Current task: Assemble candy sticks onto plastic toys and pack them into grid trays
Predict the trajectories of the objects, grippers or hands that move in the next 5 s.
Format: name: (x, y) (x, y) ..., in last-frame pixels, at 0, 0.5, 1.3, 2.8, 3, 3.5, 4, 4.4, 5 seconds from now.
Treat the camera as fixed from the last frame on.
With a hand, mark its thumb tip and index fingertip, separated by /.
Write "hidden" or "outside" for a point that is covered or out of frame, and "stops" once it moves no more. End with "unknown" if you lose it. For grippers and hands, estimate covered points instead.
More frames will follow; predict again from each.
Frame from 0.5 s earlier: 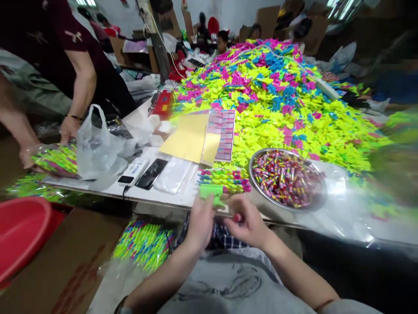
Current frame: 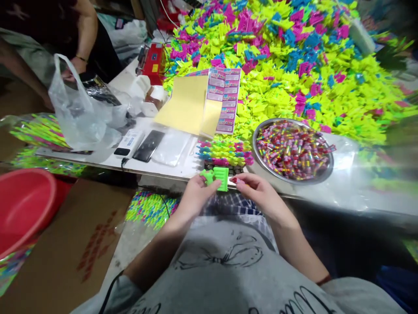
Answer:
green plastic toy: (217, 178) (221, 180) (210, 178) (211, 183) (210, 184) (211, 183) (207, 185) (224, 175) (224, 172)
candy stick with red cap: (233, 180) (235, 173) (219, 187) (222, 194) (220, 194) hidden hidden hidden hidden
left hand: (221, 180)/(219, 179) (224, 183)/(225, 173) (214, 172)/(220, 169) (220, 180)/(220, 179) (219, 183)/(221, 183) (207, 184)/(213, 179) (207, 191)/(208, 188) (206, 187)/(209, 175) (207, 191)/(213, 182)
right hand: (237, 184)/(231, 180) (238, 177)/(234, 172) (222, 191)/(213, 189) (222, 198)/(214, 192) (221, 197)/(213, 195) (220, 189)/(217, 199) (214, 199)/(213, 200) (222, 189)/(222, 187) (219, 177)/(219, 178)

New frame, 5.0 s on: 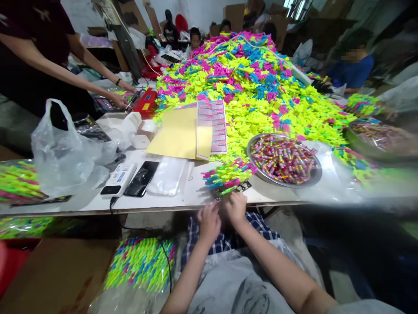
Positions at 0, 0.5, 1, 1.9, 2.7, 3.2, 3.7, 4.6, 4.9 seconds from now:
yellow plastic toy: hidden hidden hidden hidden (233, 164) (218, 176) (220, 180) (221, 186) (225, 183)
candy stick with red cap: hidden hidden hidden hidden (246, 165) (235, 171) (226, 188) (230, 181) (228, 191)
left hand: (216, 216)/(219, 204) (215, 215)/(219, 203) (209, 211)/(213, 196) (206, 204)/(207, 193) (230, 167)/(230, 168) (213, 167)/(221, 166) (208, 167)/(219, 169) (223, 177)/(223, 178) (219, 180)/(226, 185)
right hand: (225, 196)/(225, 199) (224, 196)/(224, 199) (284, 166)/(274, 162) (231, 134)/(231, 132) (245, 170)/(240, 162) (238, 178)/(229, 167) (228, 190)/(221, 187) (234, 183)/(229, 180) (232, 196)/(223, 192)

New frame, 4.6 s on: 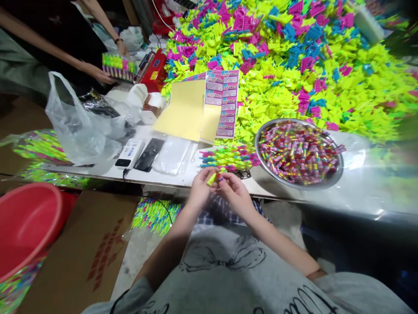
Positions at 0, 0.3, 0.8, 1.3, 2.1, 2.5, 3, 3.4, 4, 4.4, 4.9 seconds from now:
yellow plastic toy: (212, 180) (215, 179) (213, 175) (216, 186) (217, 184) (217, 183) (215, 185) (217, 191) (219, 205) (210, 209) (210, 201)
candy stick with red cap: (219, 179) (215, 190) (229, 187) (222, 184) (224, 192) (222, 192) (223, 195) (227, 199) (233, 217) (223, 219) (222, 211)
left hand: (215, 172)/(216, 171) (208, 176)/(216, 180) (219, 179)/(222, 174) (212, 176)/(220, 173) (210, 169)/(220, 173) (213, 170)/(220, 175) (207, 175)/(216, 177) (221, 195)/(224, 183) (229, 218)/(233, 196) (208, 205)/(218, 198) (214, 201)/(218, 191)
right hand: (223, 182)/(220, 177) (217, 195)/(210, 190) (231, 192)/(225, 185) (226, 187)/(219, 183) (224, 198)/(218, 194) (223, 198)/(216, 190) (224, 201)/(216, 190) (221, 207)/(216, 197) (229, 224)/(222, 212) (221, 227)/(213, 218) (217, 217)/(210, 213)

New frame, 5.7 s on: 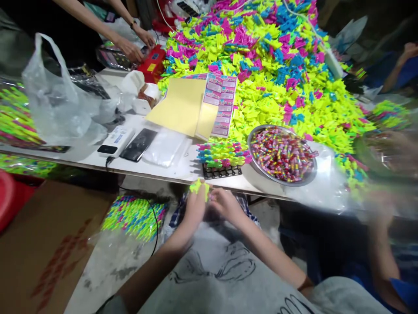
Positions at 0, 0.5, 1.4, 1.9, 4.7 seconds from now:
yellow plastic toy: (200, 188) (212, 174) (213, 175) (211, 180) hidden
left hand: (203, 186)/(206, 182) (206, 198)/(208, 184) (207, 200)/(210, 189) (206, 200)/(211, 190) unknown
right hand: (210, 202)/(209, 196) (212, 185)/(213, 182) (207, 180)/(206, 181) (208, 181)/(208, 187) (309, 116)/(314, 108)

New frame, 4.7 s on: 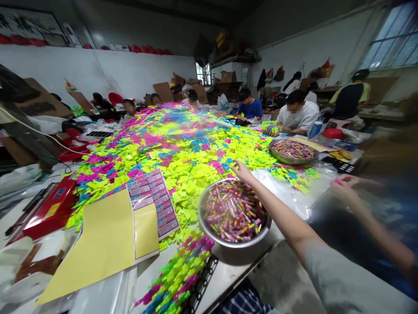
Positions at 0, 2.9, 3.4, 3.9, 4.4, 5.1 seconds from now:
blue plastic toy: hidden (213, 270) (179, 307) outside (167, 312) outside
candy stick with red cap: hidden hidden hidden (199, 296) (191, 308) outside
right hand: (233, 169)/(232, 161) (208, 265)/(210, 252) (203, 287)/(194, 266) (203, 284)/(209, 285) outside outside

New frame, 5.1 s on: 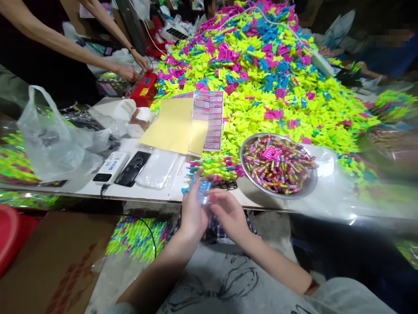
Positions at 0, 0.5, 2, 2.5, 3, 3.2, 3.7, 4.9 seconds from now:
blue plastic toy: (200, 189) (202, 193) (187, 200) (183, 214) (171, 234) (178, 235) (206, 215) (242, 184)
candy stick with red cap: (210, 198) (211, 203) (201, 208) (199, 220) (194, 236) (194, 245) (216, 215) hidden
left hand: (201, 179)/(200, 170) (206, 181)/(209, 181) (191, 190)/(193, 196) (186, 199)/(190, 210) (174, 219)/(180, 228) (184, 223)/(188, 232) (198, 213)/(198, 194) (196, 208)/(201, 200)
right hand: (213, 205)/(213, 199) (212, 208)/(207, 199) (202, 215)/(202, 190) (198, 228)/(194, 199) (193, 248)/(189, 219) (195, 256)/(189, 256) (214, 218)/(216, 215) (240, 189)/(236, 184)

